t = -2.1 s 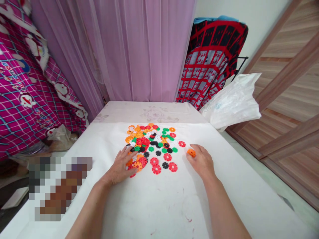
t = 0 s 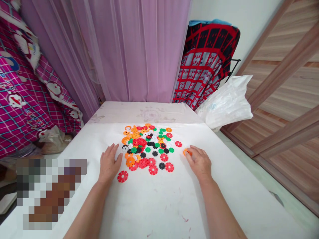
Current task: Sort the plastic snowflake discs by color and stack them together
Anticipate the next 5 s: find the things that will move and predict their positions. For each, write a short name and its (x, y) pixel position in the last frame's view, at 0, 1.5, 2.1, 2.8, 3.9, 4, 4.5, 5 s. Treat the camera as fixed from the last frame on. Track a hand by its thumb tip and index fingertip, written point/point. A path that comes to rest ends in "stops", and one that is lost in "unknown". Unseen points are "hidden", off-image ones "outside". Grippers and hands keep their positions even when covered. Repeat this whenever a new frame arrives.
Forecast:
orange snowflake disc: hidden (138, 160) (138, 160) (138, 159) (189, 150) (189, 151) hidden hidden
left hand: (120, 153)/(119, 145) (138, 162)/(132, 148) (123, 153)/(119, 145) stops
right hand: (186, 153)/(185, 151) (180, 152)/(180, 149) (187, 153)/(187, 151) (140, 161)/(139, 158) (189, 153)/(189, 147) (189, 153)/(189, 148) (186, 153)/(183, 148) (133, 147)/(131, 140)

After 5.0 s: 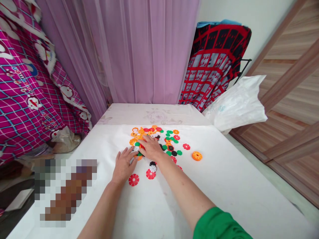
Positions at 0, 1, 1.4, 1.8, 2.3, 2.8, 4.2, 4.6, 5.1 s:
orange snowflake disc: hidden (153, 155) (155, 154) (202, 149) (199, 154) hidden hidden hidden hidden
orange snowflake disc: (139, 157) (139, 157) (139, 157) (139, 157) (139, 157) (139, 157) (183, 146) (201, 154) (199, 153)
left hand: (136, 157)/(139, 152) (139, 162)/(142, 160) (140, 161)/(140, 153) (139, 160)/(137, 154) (139, 160)/(137, 155) (139, 161)/(139, 155) (129, 153)/(132, 148) stops
right hand: (141, 149)/(138, 142) (155, 159)/(154, 154) (155, 157)/(153, 150) (198, 151)/(203, 144) (197, 156)/(202, 147) (190, 155)/(188, 151) (180, 150)/(182, 141) (200, 156)/(204, 147) (199, 156)/(201, 146)

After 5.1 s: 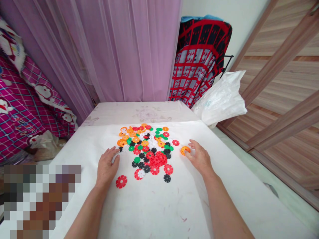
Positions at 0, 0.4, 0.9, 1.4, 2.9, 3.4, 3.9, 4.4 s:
orange snowflake disc: hidden hidden hidden hidden (157, 138) (157, 138) (157, 137) (166, 133)
left hand: (118, 155)/(120, 150) (132, 180)/(126, 160) (141, 168)/(135, 152) (142, 166)/(145, 155) (135, 159)/(138, 155) stops
right hand: (187, 151)/(189, 142) (176, 153)/(173, 150) (148, 156)/(140, 154) (160, 145)/(162, 142) (179, 142)/(175, 140) (160, 140)/(160, 139) (157, 141)/(157, 137) (167, 138)/(165, 131)

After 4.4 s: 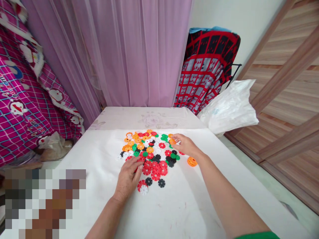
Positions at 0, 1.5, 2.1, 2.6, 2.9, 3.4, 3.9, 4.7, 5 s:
stack of orange snowflake discs: (192, 161) (194, 159) (202, 140) (204, 131) stops
left hand: (141, 166)/(144, 162) (141, 167)/(143, 163) (139, 169)/(142, 163) (137, 171)/(142, 163) (137, 170)/(142, 163) (141, 169)/(143, 162) (148, 169)/(144, 156) (148, 189)/(150, 175) (144, 182)/(139, 168)
right hand: (173, 146)/(171, 139) (191, 162)/(195, 149) (198, 142)/(203, 135) (200, 133)/(206, 128) (200, 133)/(206, 127) (203, 138)/(206, 134) (166, 161)/(165, 153) (160, 183)/(156, 177) (166, 177)/(164, 174)

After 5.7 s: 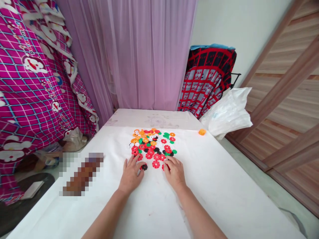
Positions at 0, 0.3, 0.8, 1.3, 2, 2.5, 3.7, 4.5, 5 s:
red snowflake disc: (164, 167) (164, 167) (167, 169) (166, 171) (174, 162) (181, 150) stops
left hand: (141, 170)/(145, 165) (146, 167)/(147, 166) (140, 157)/(142, 157) stops
right hand: (166, 164)/(162, 163) (171, 163)/(167, 162) (166, 173)/(166, 167) (172, 166)/(169, 164) (175, 164)/(176, 157) (180, 151)/(177, 149) (185, 151)/(184, 149) (180, 150)/(179, 148) (170, 149)/(169, 145)

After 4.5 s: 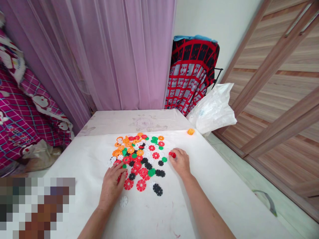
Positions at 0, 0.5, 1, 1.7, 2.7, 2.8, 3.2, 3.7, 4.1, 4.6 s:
red snowflake disc: (156, 155) (157, 155) (175, 154) hidden hidden hidden hidden hidden hidden hidden
red snowflake disc: (161, 143) (161, 143) (161, 143) (161, 143) (176, 144) (177, 148) (174, 153) hidden hidden hidden
right hand: (170, 156)/(169, 154) (159, 157)/(158, 152) (174, 157)/(175, 151) (173, 157)/(172, 151) (173, 145)/(174, 143) (176, 150)/(177, 146) (174, 156)/(173, 150) (173, 157)/(171, 150) (167, 153)/(165, 149) (151, 151)/(151, 147)

